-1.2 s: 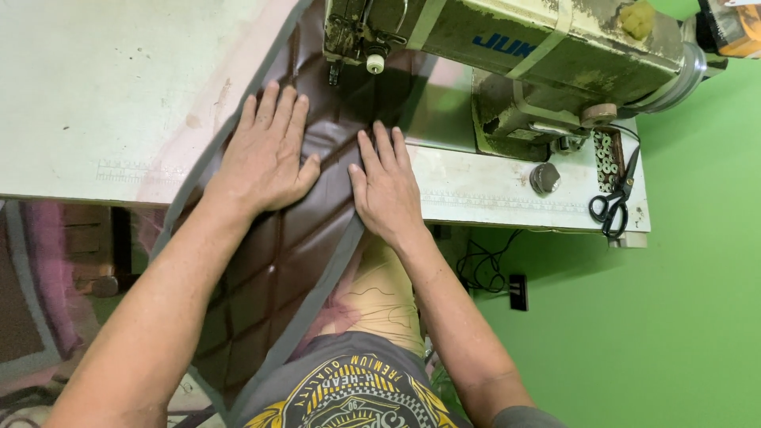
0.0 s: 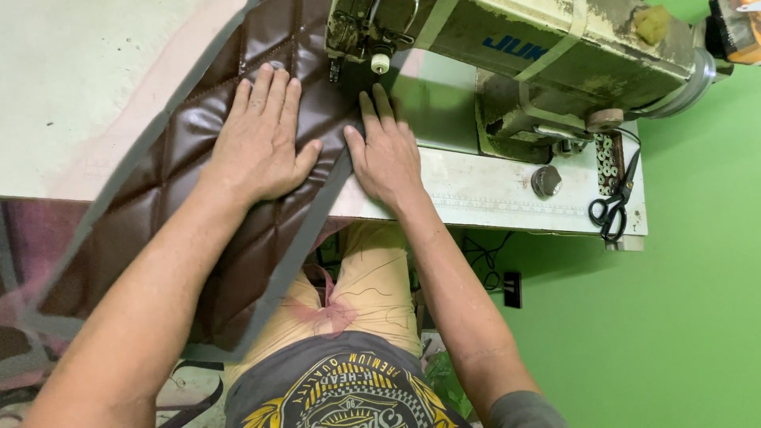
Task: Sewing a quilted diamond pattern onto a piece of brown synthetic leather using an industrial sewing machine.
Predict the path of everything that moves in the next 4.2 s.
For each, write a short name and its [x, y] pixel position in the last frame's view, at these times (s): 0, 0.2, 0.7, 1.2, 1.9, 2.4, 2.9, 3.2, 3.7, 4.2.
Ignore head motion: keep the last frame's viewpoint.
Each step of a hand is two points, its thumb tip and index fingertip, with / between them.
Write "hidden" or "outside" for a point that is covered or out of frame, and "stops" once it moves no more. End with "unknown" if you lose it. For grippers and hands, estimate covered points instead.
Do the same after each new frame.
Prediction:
brown quilted synthetic leather panel: [250, 155] [246, 145] [240, 133] [240, 124] [240, 106] [243, 100] [244, 100] [246, 89] [262, 96] [267, 94]
left hand: [323, 139]/[298, 79] [325, 135]/[294, 70] [332, 153]/[295, 56] [329, 141]/[294, 39] [303, 82]/[295, 24] [329, 112]/[302, 16] [329, 106]/outside [267, 28]/outside [257, 44]/[262, 9] [333, 87]/[321, 42]
right hand: [349, 128]/[364, 94] [351, 118]/[365, 137] [356, 91]/[363, 65] [348, 74]/[365, 96] [349, 60]/[368, 85] [363, 64]/[365, 59] [367, 87]/[402, 105] [372, 88]/[401, 104] [464, 112]/[458, 134] [709, 48]/[688, 74]

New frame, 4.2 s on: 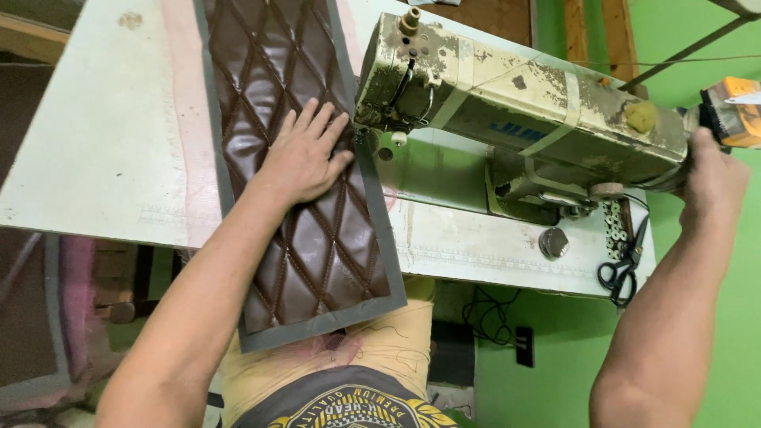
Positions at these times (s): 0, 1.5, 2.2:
brown quilted synthetic leather panel: [297, 155] [279, 155] [185, 191]
left hand: [355, 152]/[347, 113] [345, 155]/[335, 108] [262, 192]/[253, 140]
right hand: [700, 131]/[684, 152] [693, 126]/[685, 144] [695, 178]/[674, 186]

